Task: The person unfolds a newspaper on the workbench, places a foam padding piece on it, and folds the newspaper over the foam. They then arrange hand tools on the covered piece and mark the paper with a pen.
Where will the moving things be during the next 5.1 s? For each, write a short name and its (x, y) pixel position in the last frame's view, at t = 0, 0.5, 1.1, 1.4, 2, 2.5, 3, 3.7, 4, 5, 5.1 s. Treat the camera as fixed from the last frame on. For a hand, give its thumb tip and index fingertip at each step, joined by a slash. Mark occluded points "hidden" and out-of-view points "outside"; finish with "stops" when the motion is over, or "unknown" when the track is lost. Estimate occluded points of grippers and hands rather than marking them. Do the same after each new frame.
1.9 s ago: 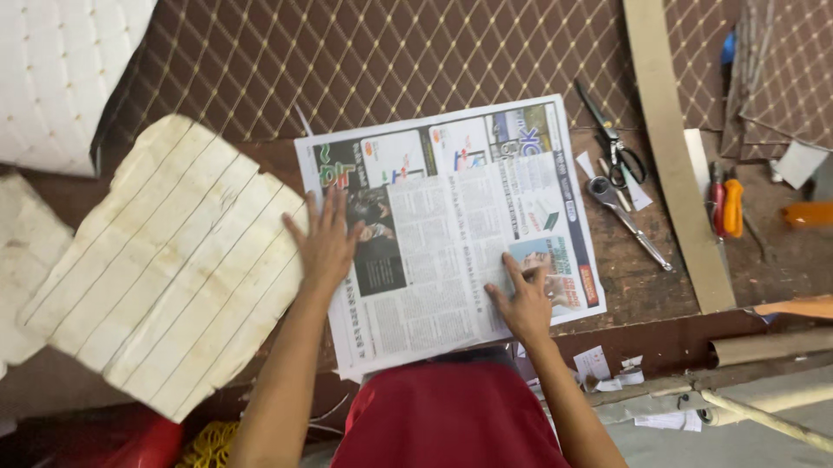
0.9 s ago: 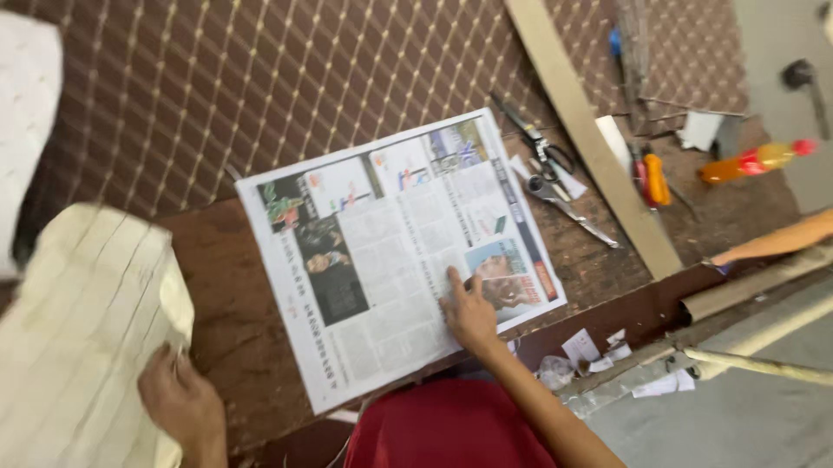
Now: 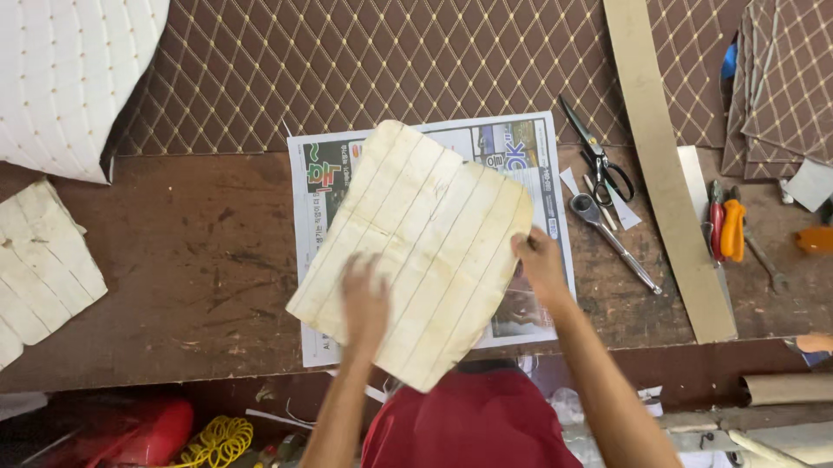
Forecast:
large cream foam padding piece with stitched lines: (414, 254) (437, 241) (441, 247) (439, 243) (440, 245) (438, 244) (437, 240) (431, 234) stops
left hand: (386, 280)/(377, 257) (366, 306)/(342, 293) (362, 310)/(345, 291) (361, 307)/(342, 288) (359, 303)/(342, 286) (359, 303)/(343, 287) (356, 301)/(340, 286) (395, 242)/(371, 213) (390, 246)/(367, 217) (459, 265)/(446, 233) (459, 265)/(445, 233)
right hand: (510, 232)/(505, 229) (506, 173)/(512, 178) (522, 248)/(529, 236) (520, 241)/(527, 233) (522, 244)/(533, 240) (522, 243)/(534, 236) (526, 240)/(542, 222) (481, 264)/(497, 223) (489, 268)/(512, 223) (615, 273)/(632, 259) (614, 271)/(625, 265)

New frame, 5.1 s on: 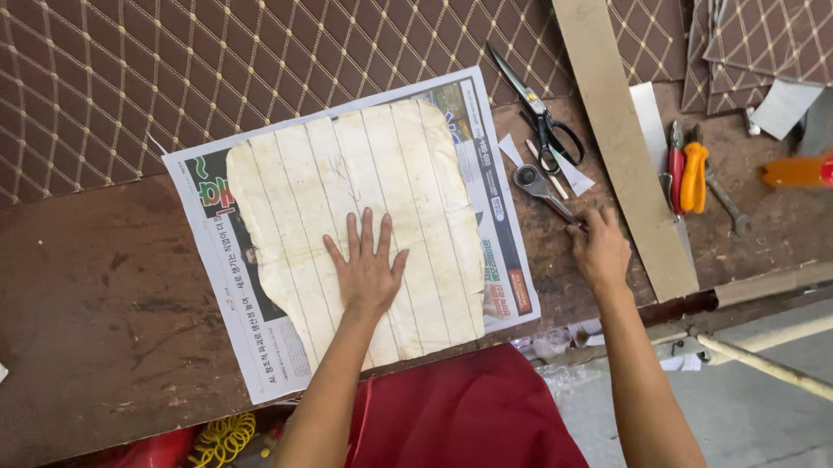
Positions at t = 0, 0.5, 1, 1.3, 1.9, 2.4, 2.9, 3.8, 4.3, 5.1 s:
chrome ratchet wrench: (557, 205) (483, 222) (437, 163) (436, 180) stops
orange-handled pliers: (694, 174) (694, 174) (694, 174) (694, 174) (698, 167) (682, 186) (266, 195) (249, 213) stops
left hand: (405, 251)/(385, 217) (408, 252)/(389, 217) (412, 252)/(394, 218) (344, 260)/(323, 229) (282, 291)/(260, 254) (279, 296)/(259, 252) (298, 296)/(277, 250) (304, 299)/(282, 254) (339, 337)/(336, 293) (431, 325)/(434, 298)
right hand: (571, 228)/(582, 219) (493, 251)/(500, 247) (443, 192)/(452, 194) (480, 201)/(481, 198) (670, 185)/(734, 178) (650, 181)/(667, 165) (273, 229)/(306, 210) (341, 369)/(337, 339) (349, 373)/(346, 347) (489, 337)/(485, 317)

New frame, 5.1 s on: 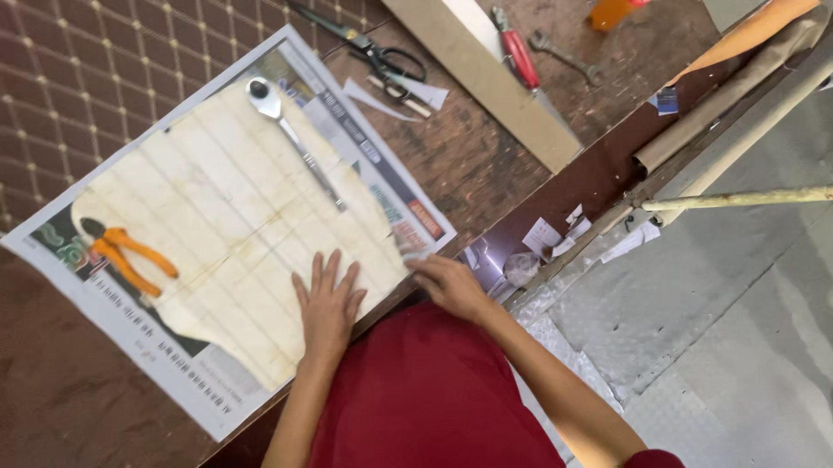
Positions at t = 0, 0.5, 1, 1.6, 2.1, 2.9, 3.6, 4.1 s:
chrome ratchet wrench: (295, 142) (295, 142) (295, 142) (295, 142) (295, 142) (285, 133) (354, 105) (351, 120)
orange-handled pliers: (126, 255) (126, 255) (126, 255) (126, 255) (126, 255) (126, 255) (126, 255) (81, 254)
dark open-end spanner: (566, 58) (545, 53) (469, 132) (360, 244) (411, 176) (361, 181) stops
left hand: (364, 291)/(356, 265) (361, 304)/(357, 278) (361, 309)/(359, 273) (364, 303)/(360, 276) (221, 359)/(204, 352) (188, 307)/(154, 310) (197, 307)/(168, 309) (197, 307)/(171, 309)
right hand: (420, 277)/(409, 261) (543, 74)/(557, 47) (544, 68)/(551, 62) (367, 230)/(365, 215) (416, 141)/(419, 126) (323, 163)/(338, 157) (371, 141)/(377, 118) (118, 279)/(129, 222)

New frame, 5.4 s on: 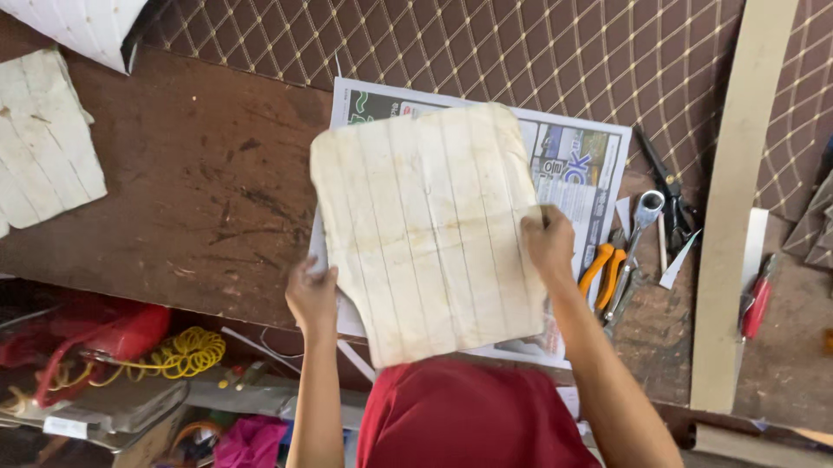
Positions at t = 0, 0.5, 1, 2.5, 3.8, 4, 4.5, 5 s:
large cream foam padding piece with stitched lines: (432, 234) (451, 225) (453, 224) (443, 230) (447, 225) (447, 225) (449, 234) (445, 226)
left hand: (336, 273)/(319, 262) (453, 332)/(436, 334) (347, 320)/(338, 319) (320, 308)/(303, 298) (322, 308)/(307, 299) (319, 305)/(306, 296) (316, 285)/(308, 267) (327, 167)/(332, 139)
right hand: (526, 218)/(532, 211) (478, 123)/(478, 106) (590, 283)/(594, 274) (542, 315)/(553, 307) (546, 318)/(565, 309) (544, 319)/(558, 308) (531, 300)/(575, 290) (435, 357)/(441, 360)

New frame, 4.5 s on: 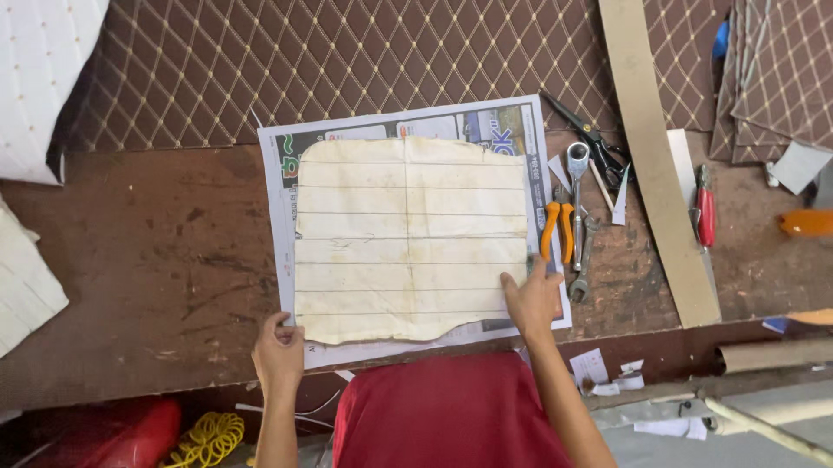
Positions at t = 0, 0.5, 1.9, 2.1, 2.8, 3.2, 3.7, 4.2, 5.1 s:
large cream foam padding piece with stitched lines: (410, 241) (403, 234) (390, 233) (387, 232) (394, 242) (394, 237) stops
left hand: (299, 327)/(286, 313) (275, 213)/(271, 187) (290, 144)/(279, 119) (287, 142)/(276, 116) (288, 240)/(277, 220) (289, 238)/(281, 215) (297, 243)/(292, 217) (303, 256)/(294, 218) (302, 282)/(290, 219)
right hand: (505, 278)/(541, 255) (433, 361)/(441, 363) (458, 313)/(483, 289) (462, 313)/(484, 290) (480, 301)/(499, 282) (455, 311)/(478, 276) (431, 321)/(449, 284) (440, 308)/(459, 273) (426, 313)/(434, 275)

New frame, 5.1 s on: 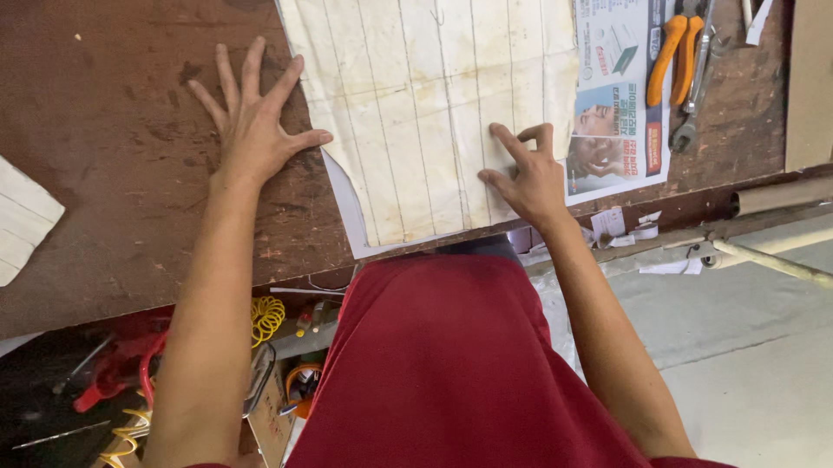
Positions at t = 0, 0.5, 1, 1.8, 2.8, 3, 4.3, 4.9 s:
left hand: (333, 152)/(299, 66) (330, 155)/(295, 69) (331, 163)/(292, 75) (333, 159)/(295, 72) (321, 129)/(296, 34) stops
right hand: (486, 176)/(496, 128) (548, 154)/(572, 129) (548, 153)/(566, 128) (466, 196)/(479, 143) (460, 196)/(460, 148) (460, 197)/(461, 151) (469, 220)/(464, 177) (464, 219)/(460, 176)

